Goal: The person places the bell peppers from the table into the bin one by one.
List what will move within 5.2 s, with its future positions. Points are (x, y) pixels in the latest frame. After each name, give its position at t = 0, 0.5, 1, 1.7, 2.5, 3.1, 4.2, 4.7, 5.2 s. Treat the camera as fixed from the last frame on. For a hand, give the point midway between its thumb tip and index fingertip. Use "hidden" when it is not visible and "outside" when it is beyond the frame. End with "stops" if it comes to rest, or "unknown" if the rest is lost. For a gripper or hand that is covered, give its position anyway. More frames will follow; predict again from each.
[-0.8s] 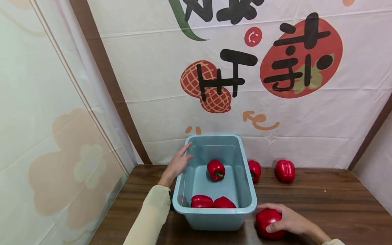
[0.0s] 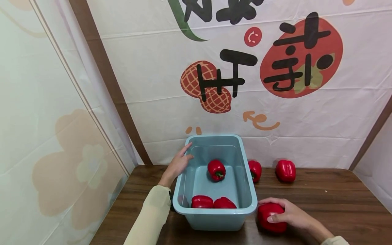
red bell pepper: (272, 218) (274, 215) (277, 210) (278, 206) (279, 200) (279, 194) (278, 184) stops
right hand: (256, 208) (257, 204) (260, 200) (262, 196) (264, 191) (262, 187) (263, 179) (262, 176) (261, 175)

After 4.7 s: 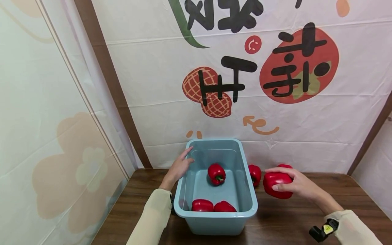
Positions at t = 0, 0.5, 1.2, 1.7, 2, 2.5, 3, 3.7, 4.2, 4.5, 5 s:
red bell pepper: (278, 185) (277, 185) (276, 181) (276, 179) (275, 177) (271, 174) (269, 171) (262, 168) (256, 166) (251, 165) (244, 165)
right hand: (262, 179) (261, 178) (260, 176) (259, 173) (257, 172) (254, 169) (252, 166) (245, 163) (240, 162) (235, 160) (227, 161)

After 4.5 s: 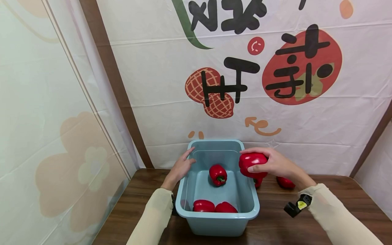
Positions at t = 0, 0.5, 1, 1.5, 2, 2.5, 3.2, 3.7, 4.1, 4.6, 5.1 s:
red bell pepper: (254, 165) (246, 165) (240, 166) (237, 166) (234, 168) (232, 170) (231, 168) (231, 168) (231, 170) (232, 172) (222, 189)
right hand: (237, 161) (230, 162) (224, 163) (220, 164) (217, 165) (215, 166) (215, 163) (214, 165) (213, 167) stops

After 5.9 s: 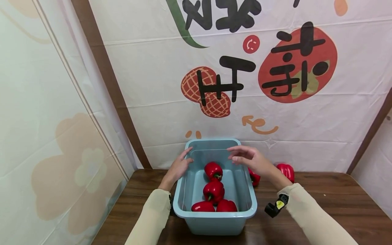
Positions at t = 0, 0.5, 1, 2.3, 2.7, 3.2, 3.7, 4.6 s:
red bell pepper: (254, 177) (254, 177) (254, 177) (254, 177) (256, 171) stops
right hand: (223, 155) (242, 150) (247, 153) (243, 163) (241, 164) (240, 165) (243, 167) (244, 167)

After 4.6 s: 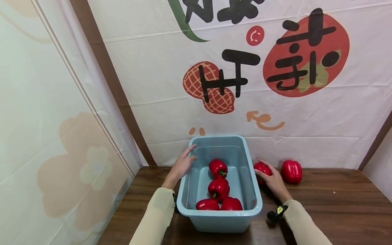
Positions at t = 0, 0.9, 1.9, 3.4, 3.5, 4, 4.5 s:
red bell pepper: (262, 171) (265, 169) (268, 162) (270, 155) (270, 155) (268, 154) (265, 153)
right hand: (249, 164) (253, 160) (256, 153) (258, 146) (258, 145) (256, 145) (253, 146)

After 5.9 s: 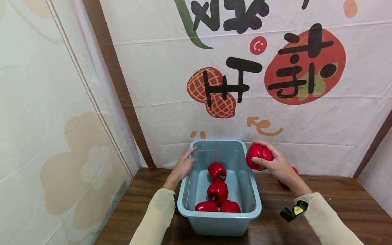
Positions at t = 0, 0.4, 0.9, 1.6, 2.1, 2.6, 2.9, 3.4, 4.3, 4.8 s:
red bell pepper: (259, 157) (258, 156) (256, 157) (251, 158) (249, 160) (246, 162) (245, 164) (243, 165) (241, 167) (237, 170)
right hand: (246, 150) (245, 150) (242, 151) (238, 153) (235, 154) (232, 158) (230, 160) (228, 161) (225, 163) (221, 167)

